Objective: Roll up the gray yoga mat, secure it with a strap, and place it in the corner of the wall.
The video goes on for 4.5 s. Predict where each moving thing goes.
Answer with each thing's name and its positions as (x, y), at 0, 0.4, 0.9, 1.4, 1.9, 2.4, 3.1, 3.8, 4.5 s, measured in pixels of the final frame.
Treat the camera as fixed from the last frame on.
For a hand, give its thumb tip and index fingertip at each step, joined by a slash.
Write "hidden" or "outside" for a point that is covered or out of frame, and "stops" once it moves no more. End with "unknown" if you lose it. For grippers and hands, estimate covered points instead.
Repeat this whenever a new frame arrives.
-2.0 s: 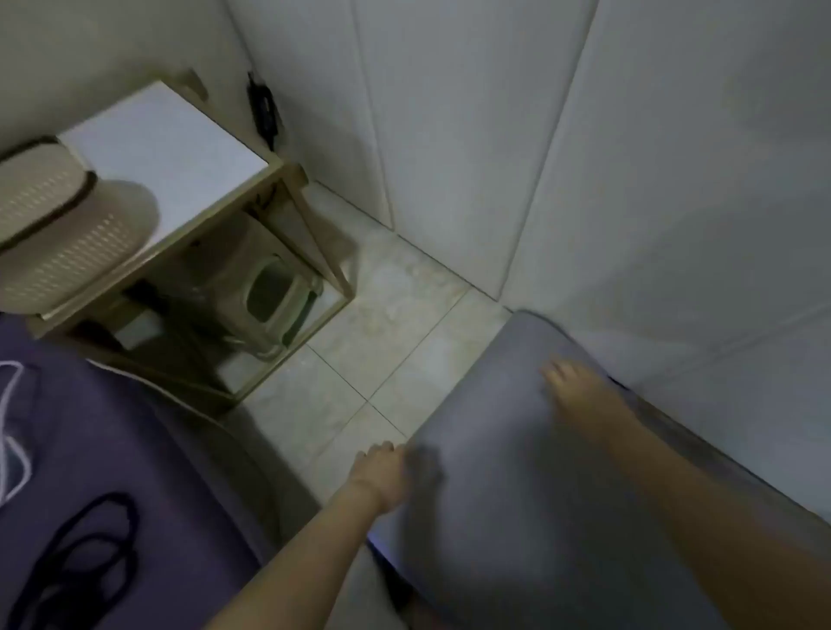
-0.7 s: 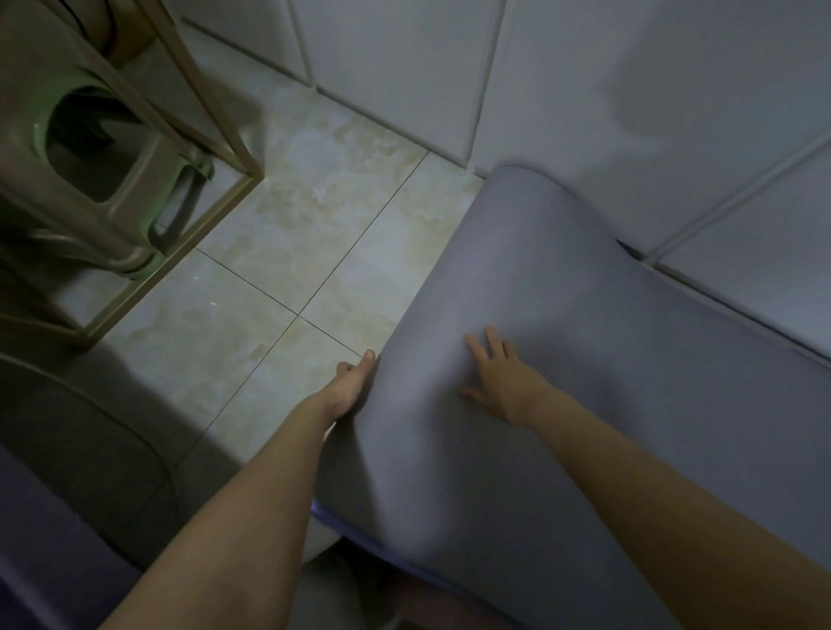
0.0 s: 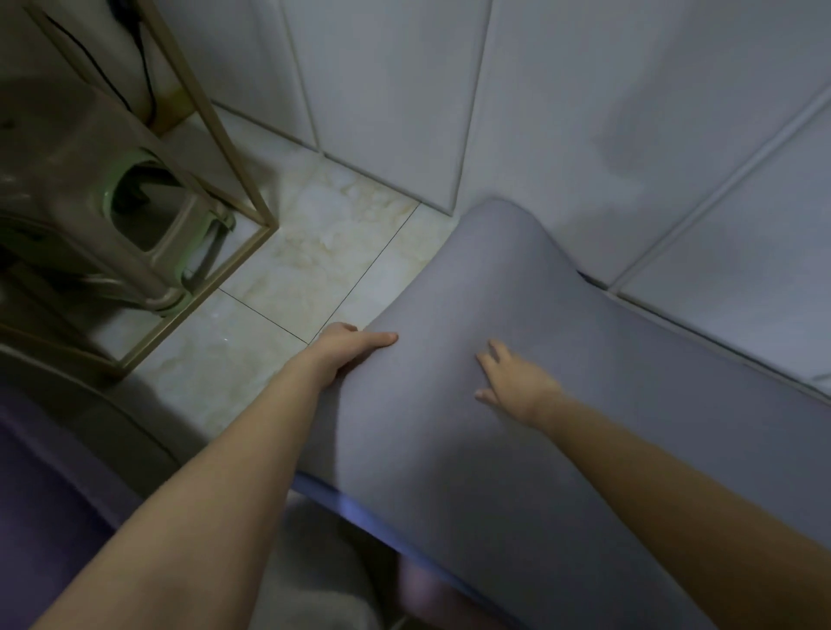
gray yoga mat: (571, 429) (583, 443) (641, 499) (695, 511) (730, 543) (716, 546) (728, 529) (756, 578) (744, 556)
left hand: (398, 338)/(373, 347) (445, 368)/(404, 323) (498, 496)/(528, 494) (499, 538)/(529, 465) (604, 622)/(618, 564) outside outside/(569, 604) outside outside/(615, 619)
right hand: (475, 385)/(480, 346) (480, 396)/(479, 332) (653, 466)/(591, 376) (683, 572)/(703, 512) outside/(702, 624) outside (650, 629)/(679, 578) outside outside

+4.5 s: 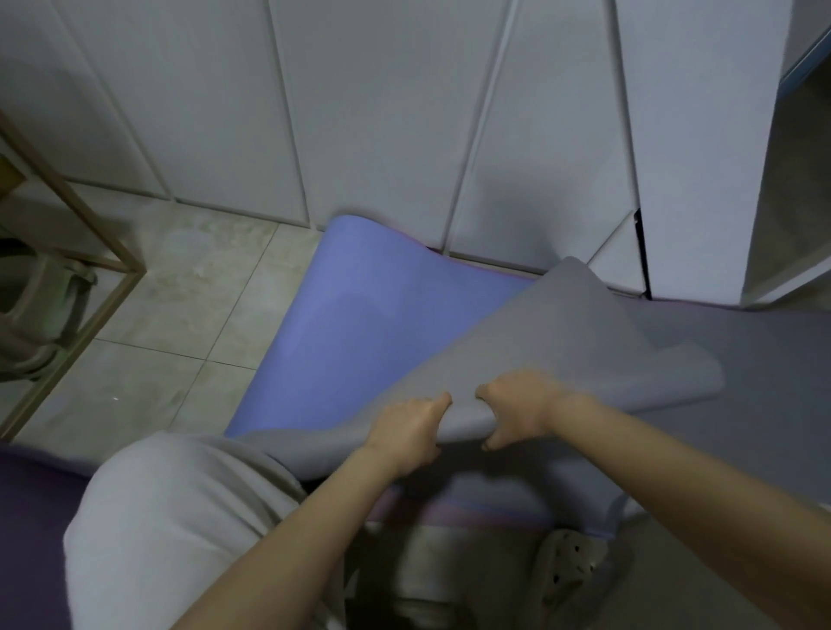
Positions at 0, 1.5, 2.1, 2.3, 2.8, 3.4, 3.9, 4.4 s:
gray yoga mat: (532, 370) (562, 389) (556, 383) (574, 377) (573, 381) (589, 375) (602, 380) (612, 385)
left hand: (440, 436)/(444, 405) (445, 471)/(460, 430) (453, 447)/(458, 404) (458, 452)/(463, 411) (457, 451)/(460, 406) (457, 455)/(460, 406) (470, 463)/(470, 409) (481, 471)/(480, 417)
right hand: (482, 442)/(483, 404) (508, 439)/(488, 398) (514, 446)/(502, 411) (521, 430)/(501, 389) (520, 445)/(503, 399) (519, 436)/(492, 381) (524, 450)/(516, 405) (540, 465)/(520, 407)

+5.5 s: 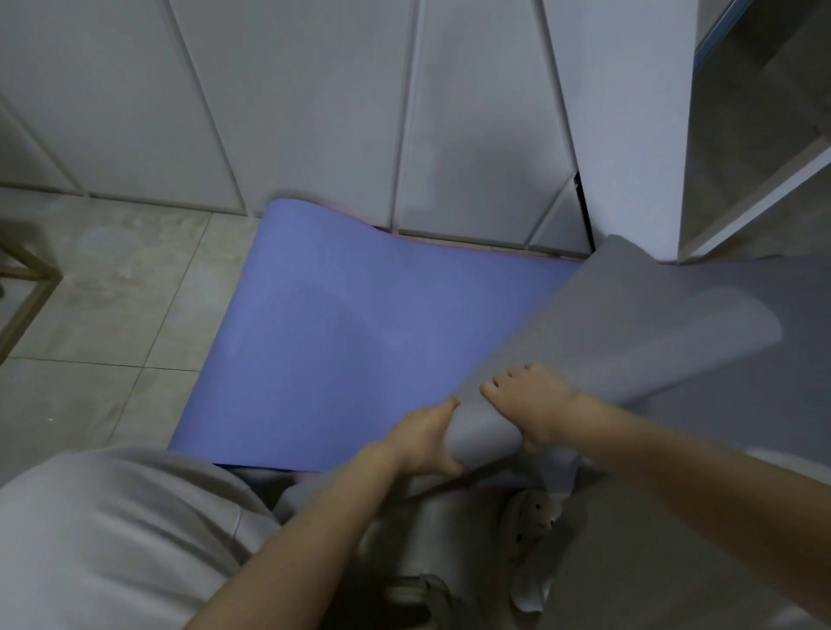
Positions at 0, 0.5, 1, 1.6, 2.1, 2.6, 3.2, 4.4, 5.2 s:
gray yoga mat: (584, 357) (591, 352) (584, 348) (605, 355) (598, 342) (607, 355) (620, 349) (633, 360) (637, 362)
left hand: (467, 465)/(460, 410) (488, 468)/(464, 410) (485, 461)/(460, 418) (516, 481)/(484, 420) (499, 455)/(481, 409) (516, 463)/(486, 395) (515, 462)/(500, 400) (538, 472)/(520, 411) (539, 455)/(517, 396)
right hand: (520, 436)/(491, 390) (528, 435)/(496, 391) (511, 420)/(477, 381) (546, 443)/(526, 395) (543, 426)/(508, 372) (558, 430)/(532, 383) (557, 393)/(518, 358) (576, 397)/(544, 366) (600, 386)/(562, 356)

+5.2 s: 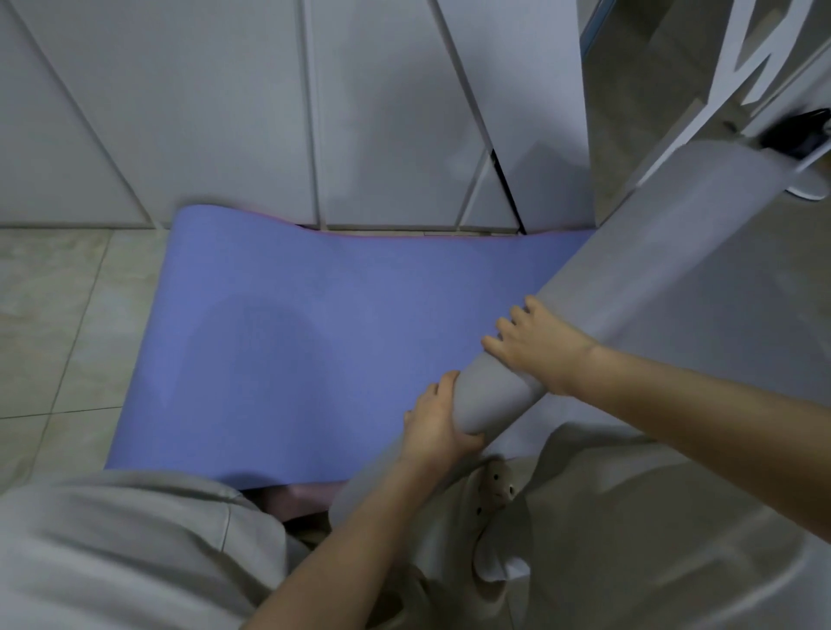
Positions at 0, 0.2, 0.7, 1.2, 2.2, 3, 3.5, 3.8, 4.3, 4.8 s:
gray yoga mat: (558, 325) (548, 313) (471, 265) (394, 344) (371, 391) (399, 402) (424, 414) (412, 401) (422, 409) (454, 407)
left hand: (483, 429)/(456, 376) (451, 403)/(434, 345) (378, 309)/(391, 231) (342, 361)/(368, 301) (297, 445)/(329, 376) (326, 492)/(349, 400) (359, 474)/(387, 407) (319, 474)/(367, 387) (372, 463)/(389, 395) (349, 382)/(341, 361)
right hand: (528, 353)/(491, 330) (539, 364)/(504, 328) (488, 293)/(489, 234) (413, 380)/(423, 330) (361, 450)/(363, 390) (389, 449)/(385, 398) (401, 473)/(395, 412) (423, 452)/(422, 397) (425, 454)/(411, 392) (460, 456)/(437, 413)

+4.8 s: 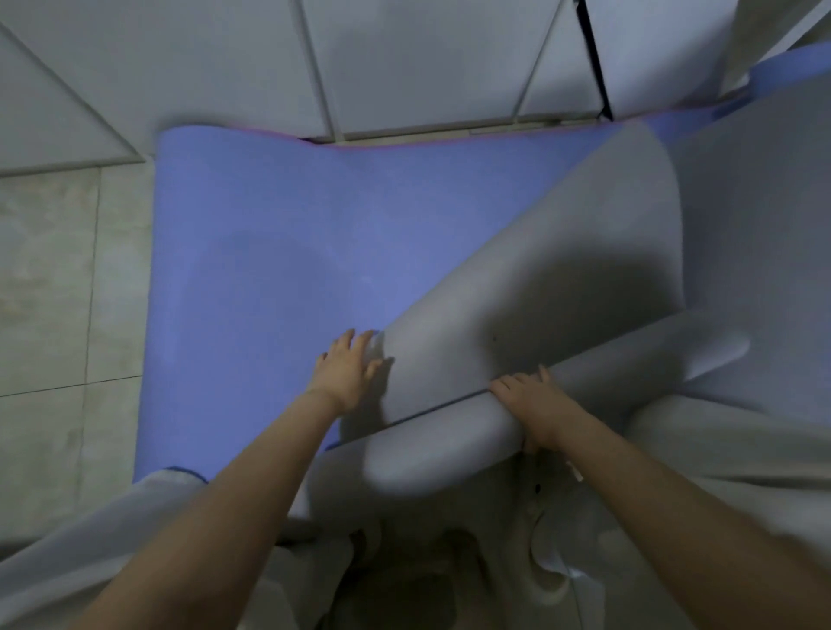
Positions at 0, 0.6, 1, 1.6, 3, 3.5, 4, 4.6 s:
gray yoga mat: (513, 383) (523, 378) (518, 358) (367, 270) (501, 335) (484, 334) (465, 319) (420, 301)
left hand: (380, 355)/(369, 325) (420, 356)/(395, 353) (427, 351)/(413, 336) (143, 275)/(123, 260) (382, 376)/(377, 341) (311, 294)/(289, 297) (298, 241)/(272, 230) (80, 194)/(52, 159)
right hand: (520, 442)/(491, 386) (533, 431)/(499, 379) (526, 404)/(492, 365) (414, 390)/(366, 311) (512, 390)/(465, 330) (507, 400)/(467, 360) (491, 398)/(458, 345) (479, 421)/(450, 346)

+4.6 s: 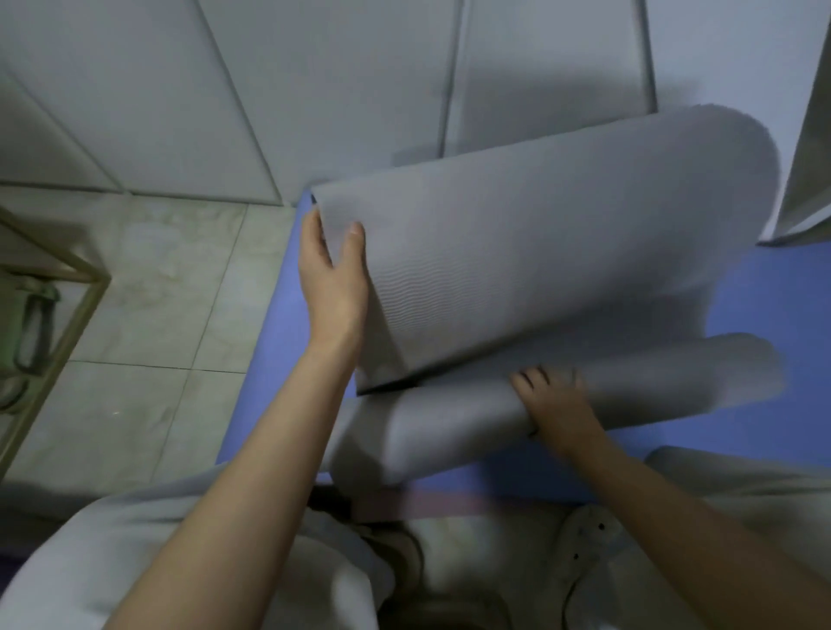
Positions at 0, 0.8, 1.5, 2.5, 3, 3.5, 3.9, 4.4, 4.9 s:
gray yoga mat: (532, 344) (456, 382) (448, 385) (453, 406) (462, 404) (452, 400) (454, 411) (458, 417) (446, 423)
left hand: (352, 226)/(341, 203) (333, 345)/(236, 311) (423, 482)/(436, 392) (424, 483)/(443, 388) (425, 484)/(442, 377) (391, 491)/(434, 383) (424, 470)/(440, 382) (434, 498)/(445, 377) (437, 485)/(445, 396)
right hand: (548, 466)/(528, 396) (506, 440)/(485, 373) (482, 443)/(477, 372) (470, 495)/(443, 395) (468, 467)/(458, 381) (457, 449)/(449, 388) (472, 475)/(458, 385) (471, 455)/(461, 385) (482, 493)/(455, 399)

